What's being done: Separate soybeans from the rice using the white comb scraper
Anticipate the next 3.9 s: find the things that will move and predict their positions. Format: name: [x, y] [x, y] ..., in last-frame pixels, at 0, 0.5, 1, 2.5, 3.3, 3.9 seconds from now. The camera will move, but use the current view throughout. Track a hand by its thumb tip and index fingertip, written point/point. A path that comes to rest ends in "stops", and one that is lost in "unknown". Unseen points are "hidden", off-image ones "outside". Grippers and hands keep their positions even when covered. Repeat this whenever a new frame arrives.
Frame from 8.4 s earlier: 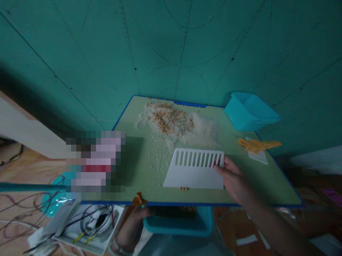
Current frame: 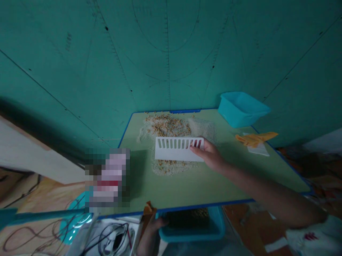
white comb scraper: [180, 149] [176, 153] [173, 157] [183, 162] [184, 170] [185, 175]
small batch of soybeans: [171, 164] [164, 168] [166, 174] [168, 184] [168, 195] hidden
right hand: [190, 148]/[191, 147] [187, 150]/[187, 150] [185, 153]/[185, 151] [193, 157]/[193, 153] [194, 165]/[192, 160] [196, 169]/[195, 164]

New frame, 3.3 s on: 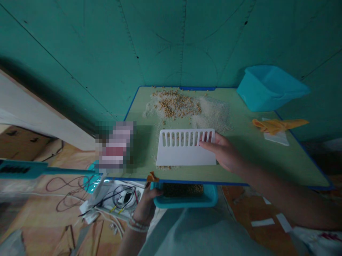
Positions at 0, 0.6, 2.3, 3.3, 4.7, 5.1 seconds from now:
white comb scraper: [187, 147] [188, 152] [198, 150] [196, 154] [204, 144] [203, 150]
right hand: [199, 143]/[197, 138] [201, 147]/[200, 142] [211, 147]/[212, 144] [209, 149]/[210, 145] [216, 140]/[219, 136] [216, 145]/[217, 140]

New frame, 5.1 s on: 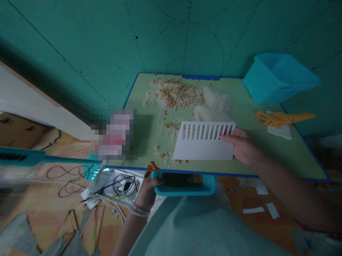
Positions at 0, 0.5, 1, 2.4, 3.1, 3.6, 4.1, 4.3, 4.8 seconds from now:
white comb scraper: [205, 141] [204, 147] [205, 148] hidden [208, 146] [208, 150] [208, 151] [208, 152] [198, 160]
teal tub with soybeans: [184, 183] [185, 184] [190, 185] [198, 185] [180, 185] stops
left hand: [163, 181]/[162, 164] [164, 181]/[164, 168] [167, 181]/[171, 170] [176, 179]/[178, 168] [159, 186]/[161, 181] [160, 183]/[161, 168] unknown

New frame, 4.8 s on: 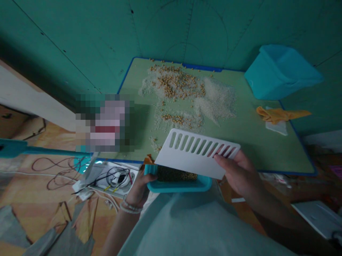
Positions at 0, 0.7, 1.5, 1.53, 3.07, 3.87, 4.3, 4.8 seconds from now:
white comb scraper: [197, 154] [220, 139] [214, 136] [212, 134] [185, 137] [186, 141] [186, 144] [189, 144]
teal tub with soybeans: [178, 180] [178, 178] [176, 178] [175, 178] stops
left hand: [157, 176]/[158, 161] [158, 176]/[157, 160] [155, 176]/[157, 158] [154, 176]/[157, 158] [150, 175]/[151, 157] [151, 175]/[154, 160] stops
right hand: [214, 155]/[213, 151] [232, 143]/[237, 139] [228, 136]/[230, 130] [228, 134]/[230, 128] [200, 132]/[198, 128] [201, 135]/[199, 131] [201, 138]/[198, 134] [205, 139]/[204, 137]

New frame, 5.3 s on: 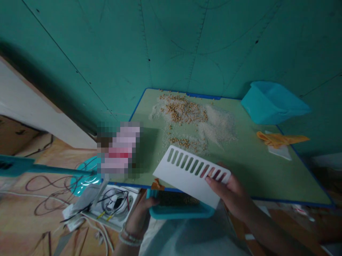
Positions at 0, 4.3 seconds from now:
white comb scraper: [192, 175] [202, 162]
right hand: [206, 177]/[203, 175] [218, 161]/[217, 159]

